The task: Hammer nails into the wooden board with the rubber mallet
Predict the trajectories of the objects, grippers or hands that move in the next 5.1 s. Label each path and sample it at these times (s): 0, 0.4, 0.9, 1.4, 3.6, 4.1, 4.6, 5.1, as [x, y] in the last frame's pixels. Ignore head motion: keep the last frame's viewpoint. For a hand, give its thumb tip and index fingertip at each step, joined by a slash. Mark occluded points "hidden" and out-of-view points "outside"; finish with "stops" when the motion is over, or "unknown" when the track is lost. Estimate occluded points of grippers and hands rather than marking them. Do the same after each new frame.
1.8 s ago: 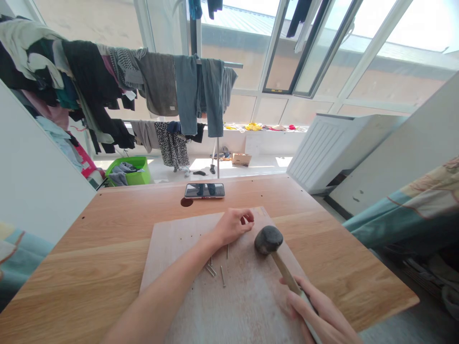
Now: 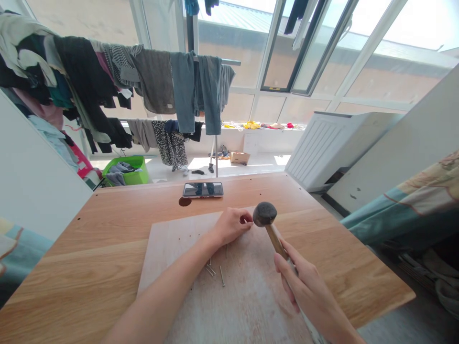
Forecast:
rubber mallet: [275, 239] [284, 256] [284, 257] [285, 258] hidden hidden hidden [255, 240]
steel nail: [227, 251] [227, 251] [234, 236] [241, 223] stops
steel nail: [222, 276] [222, 276] [222, 276] [222, 276] hidden [232, 227] stops
left hand: [250, 224]/[254, 225] [242, 232]/[239, 227] [233, 243]/[241, 245] [239, 225]/[243, 225] [229, 291]/[226, 291] [229, 232]/[234, 233] [230, 227]/[232, 229] [230, 227]/[233, 223]
right hand: [276, 254]/[271, 242] [286, 275]/[282, 261] stops

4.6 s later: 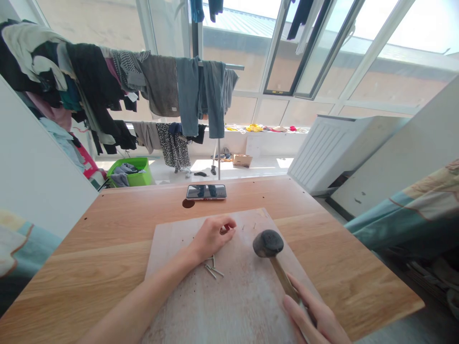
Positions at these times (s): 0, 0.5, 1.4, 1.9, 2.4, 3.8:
rubber mallet: hidden [258, 243] [273, 268] [274, 271] [275, 271] [269, 265]
steel nail: [214, 261] [214, 261] hidden hidden hidden [223, 229]
left hand: [233, 230]/[235, 232] [233, 230]/[236, 226] [211, 260]/[217, 260] [217, 274]/[220, 279] [217, 265]/[234, 263] [222, 231]/[225, 232]

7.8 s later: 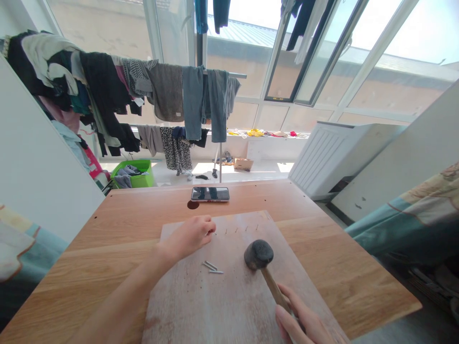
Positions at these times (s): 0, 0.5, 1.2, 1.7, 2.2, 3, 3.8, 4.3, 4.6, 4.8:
rubber mallet: hidden hidden [253, 254] [233, 247] [232, 248] [252, 275] [253, 275] [253, 275] [246, 262] [231, 248]
steel nail: [211, 265] [211, 265] [211, 265] [211, 265] [211, 265] hidden [209, 230] stops
left hand: [209, 234]/[212, 239] [211, 237]/[213, 242] [214, 234]/[219, 231] [213, 235]/[215, 230] [212, 235]/[216, 229] [210, 276]/[210, 273] [209, 231]/[210, 231] [206, 235]/[207, 234] [205, 236]/[209, 228] [204, 236]/[209, 227]

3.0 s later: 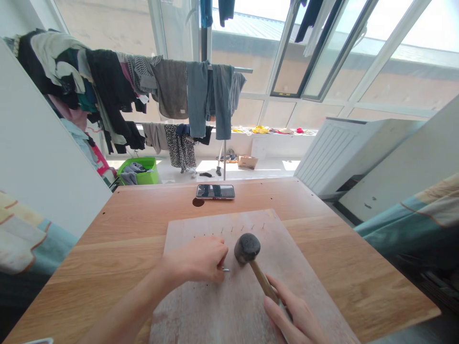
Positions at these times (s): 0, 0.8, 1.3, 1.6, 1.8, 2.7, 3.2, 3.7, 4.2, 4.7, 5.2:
rubber mallet: [259, 273] [259, 273] [260, 273] [253, 260] [238, 246] [250, 270] [252, 276] [252, 276] [251, 275] [234, 248] [226, 246]
steel nail: [215, 265] [215, 265] [215, 265] [215, 265] [215, 265] [215, 267] [214, 262] [203, 233] stops
left hand: [217, 274]/[216, 270] [215, 228]/[216, 228] [212, 233]/[213, 231] [211, 233]/[215, 225] [210, 233]/[215, 225] [207, 267]/[208, 262] [201, 259]/[209, 263] [196, 234]/[199, 239] [202, 233]/[205, 243] [203, 234]/[208, 231] [204, 234]/[206, 233]

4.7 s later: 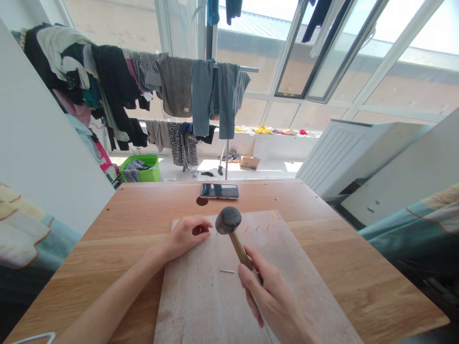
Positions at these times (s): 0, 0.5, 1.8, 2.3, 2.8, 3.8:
rubber mallet: [240, 248] [231, 246] hidden hidden [255, 272] [215, 252]
steel nail: [227, 271] [227, 271] hidden [196, 234] stops
left hand: [207, 233]/[212, 230] [208, 233]/[210, 232] [201, 263]/[204, 270] [192, 237]/[194, 245] [196, 235]/[201, 232] [193, 236]/[197, 232]

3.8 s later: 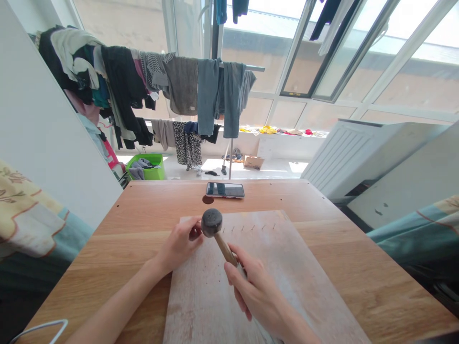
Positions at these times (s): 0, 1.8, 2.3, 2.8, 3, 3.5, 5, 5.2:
rubber mallet: [224, 248] [377, 269] [377, 269] [271, 279] [272, 276] [285, 278] stops
pale wooden board: [246, 289] [332, 272] [266, 284] [245, 280] [236, 279] stops
left hand: [200, 233]/[204, 230] [307, 304]/[305, 270] [215, 319]/[217, 295] unknown

